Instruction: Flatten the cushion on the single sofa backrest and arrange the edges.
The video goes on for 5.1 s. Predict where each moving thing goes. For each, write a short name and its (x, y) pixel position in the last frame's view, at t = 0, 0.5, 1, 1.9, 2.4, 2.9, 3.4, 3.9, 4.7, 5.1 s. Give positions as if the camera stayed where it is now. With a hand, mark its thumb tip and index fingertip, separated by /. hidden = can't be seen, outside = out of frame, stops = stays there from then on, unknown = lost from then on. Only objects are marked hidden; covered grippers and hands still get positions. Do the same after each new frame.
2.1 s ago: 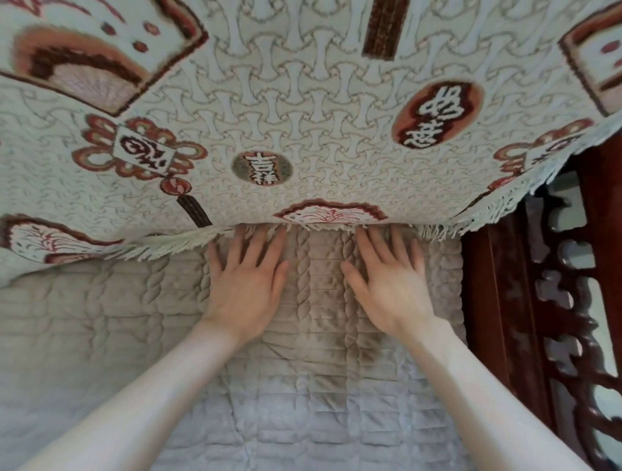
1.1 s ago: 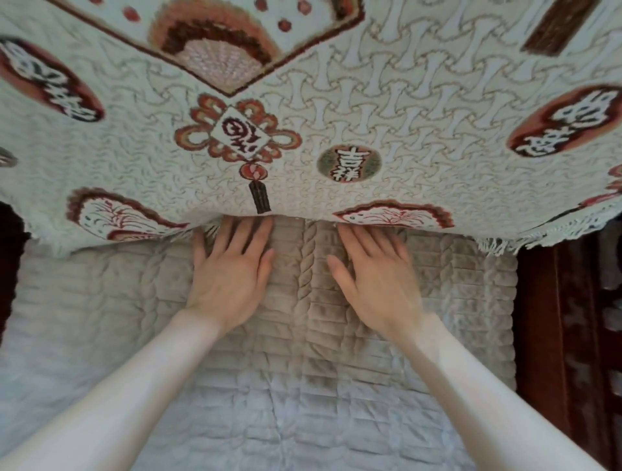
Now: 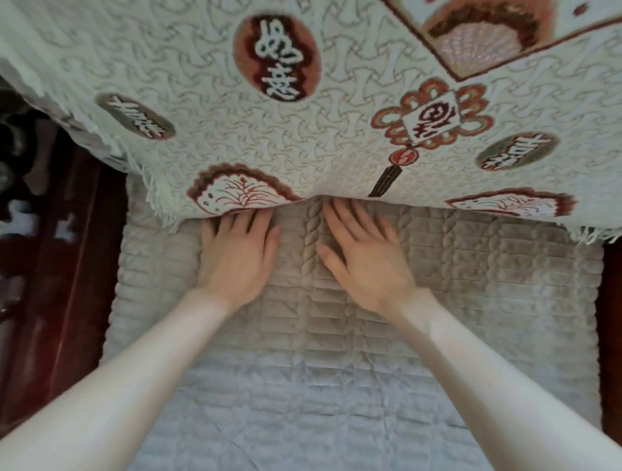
patterned fringed cloth cover: (389, 97) (381, 90) (375, 88) (359, 92) (356, 96) (365, 96) (379, 97) (388, 99) (366, 112) (382, 111)
left hand: (272, 232)/(261, 217) (244, 227)/(236, 215) (228, 224)/(221, 197) (215, 200)/(213, 176) (223, 216)/(226, 191) (245, 208)/(241, 190) (277, 200)/(275, 178) (339, 213)/(329, 196) (456, 233)/(445, 202) (486, 242)/(467, 209)
right hand: (319, 241)/(326, 201) (273, 240)/(285, 211) (267, 216)/(272, 177) (237, 225)/(245, 185) (234, 205)/(244, 172) (275, 216)/(286, 186) (314, 202)/(326, 187) (401, 225)/(416, 202) (536, 231)/(536, 223) (563, 221)/(558, 221)

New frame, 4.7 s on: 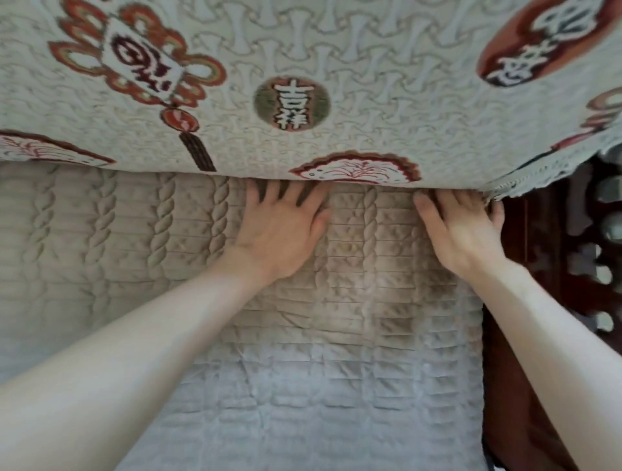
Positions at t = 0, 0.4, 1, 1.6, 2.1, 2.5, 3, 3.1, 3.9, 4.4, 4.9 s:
patterned fringed cloth cover: (233, 73) (236, 68) (282, 85) stops
grey quilted seat cover: (243, 345) (243, 345) (244, 347) (242, 350) (235, 358) (231, 361) (227, 363) (224, 367) (222, 360) (218, 365) (218, 352)
left hand: (328, 207)/(324, 172) (358, 214)/(349, 178) (248, 263)/(232, 220) (214, 257)/(196, 205) (201, 366)/(197, 314) (190, 338)/(187, 292) (174, 336)/(167, 286) (168, 329)/(160, 278) (192, 316)/(181, 266) (157, 270)/(120, 221) (131, 223)/(132, 214)
right hand: (417, 198)/(427, 189) (443, 185)/(452, 185) (301, 271)/(308, 227) (249, 258)/(256, 213) (227, 362)/(240, 314) (227, 340)/(236, 294) (212, 328)/(212, 279) (208, 316)/(212, 267) (222, 324)/(239, 272) (212, 290)/(225, 236) (223, 226)/(226, 219)

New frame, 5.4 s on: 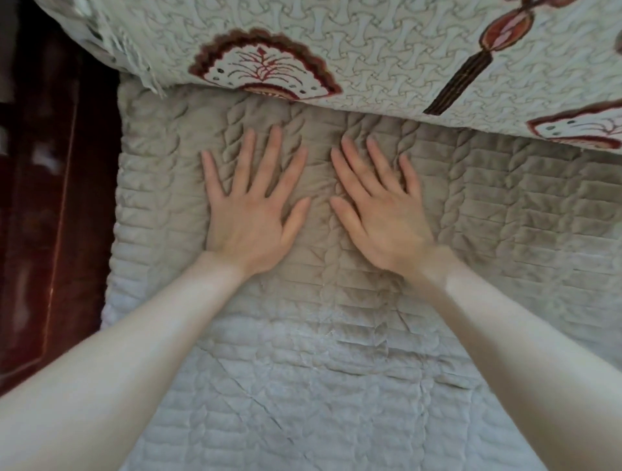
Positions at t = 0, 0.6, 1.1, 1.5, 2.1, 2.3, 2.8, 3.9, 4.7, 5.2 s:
grey quilted seat cover: (374, 316) (374, 309) (378, 306) (362, 301) (355, 295) (359, 303) (377, 311) (383, 314) (426, 329) (385, 317)
left hand: (305, 198)/(298, 149) (298, 147)/(274, 93) (241, 116)/(205, 87) (219, 116)/(166, 91) (224, 89)/(170, 68) (219, 120)/(154, 92) (354, 178)/(329, 133) (486, 165)/(457, 126) (462, 263)/(448, 209) (362, 344)/(348, 294)
right hand: (337, 194)/(339, 149) (333, 158)/(342, 107) (306, 150)/(317, 103) (273, 164)/(279, 116) (254, 145)/(266, 100) (273, 153)/(281, 105) (390, 167)/(408, 119) (557, 153)/(565, 133) (519, 249)/(540, 199) (448, 334)/(460, 289)

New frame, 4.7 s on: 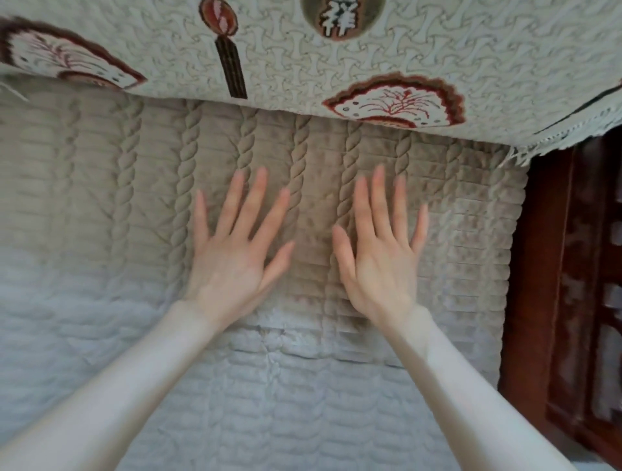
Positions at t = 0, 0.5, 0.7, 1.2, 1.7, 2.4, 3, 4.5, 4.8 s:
grey quilted seat cover: (253, 301) (239, 295) (236, 298) (231, 292) (228, 308) (219, 316) (216, 311) (136, 307) (115, 327)
left hand: (291, 239)/(281, 189) (212, 320)/(203, 273) (216, 361)/(214, 313) (203, 385)/(206, 346) (181, 425)/(195, 387) (162, 322)/(155, 271) (88, 336)/(59, 290) (35, 349)/(18, 328) (11, 380)/outside
right hand: (339, 224)/(364, 178) (299, 309)/(312, 266) (262, 352)/(282, 307) (248, 382)/(266, 343) (254, 422)/(261, 384) (224, 344)/(257, 290) (140, 330)/(161, 278) outside/(11, 266) outside

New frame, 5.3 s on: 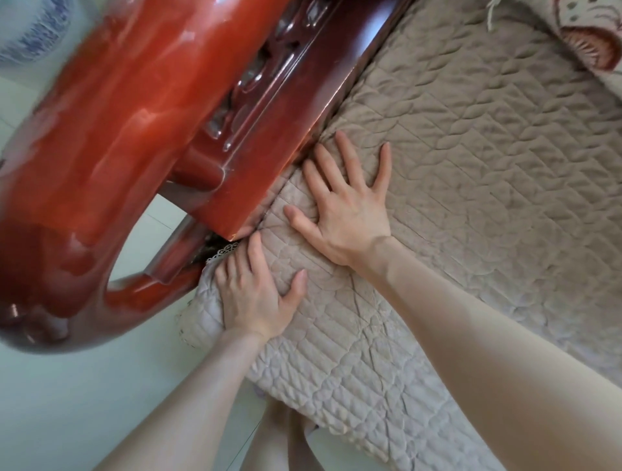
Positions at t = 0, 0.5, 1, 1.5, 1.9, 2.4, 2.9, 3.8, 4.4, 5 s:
grey quilted seat cover: (466, 277) (482, 294) (493, 269) (530, 306) (514, 302) (508, 296) (535, 314) (575, 354) (583, 381) (614, 390)
left hand: (299, 262)/(254, 236) (336, 265)/(293, 223) (377, 194)/(331, 142) (386, 224)/(353, 161) (450, 295)/(453, 236) (506, 354)/(507, 300) (562, 439)/(566, 378) outside/(607, 418) outside/(592, 462) (581, 460)/(570, 392)
right hand: (288, 201)/(310, 160) (354, 156)/(370, 93) (363, 93)/(387, 50) (421, 152)/(441, 99) (498, 276)/(529, 237) (574, 352)/(611, 324) outside outside outside outside

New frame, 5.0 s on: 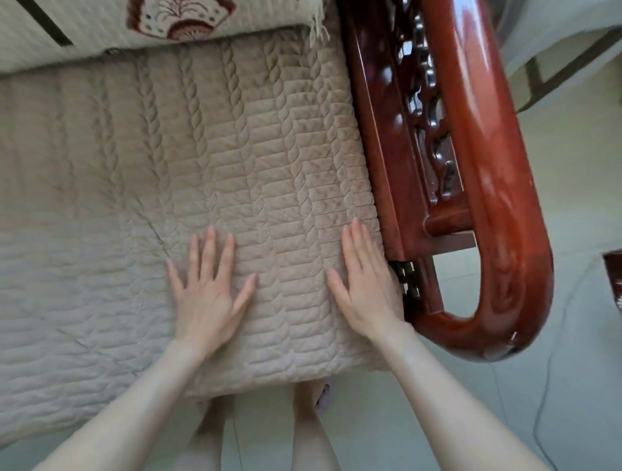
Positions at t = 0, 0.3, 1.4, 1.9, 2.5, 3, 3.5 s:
grey quilted seat cover: (160, 223) (150, 218) (161, 192) (129, 200) (122, 205) (124, 210) (128, 226)
left hand: (255, 273)/(229, 235) (232, 228)/(211, 190) (256, 116)/(237, 74) (125, 87)/(116, 74) (66, 99)/(54, 85) (45, 161)/(6, 135) (109, 307)/(88, 277)
right hand: (330, 265)/(350, 221) (277, 193)/(286, 150) (287, 64)/(325, 41) (157, 77)/(170, 59) (136, 89)/(151, 53) (157, 137)/(170, 95) (190, 270)/(207, 227)

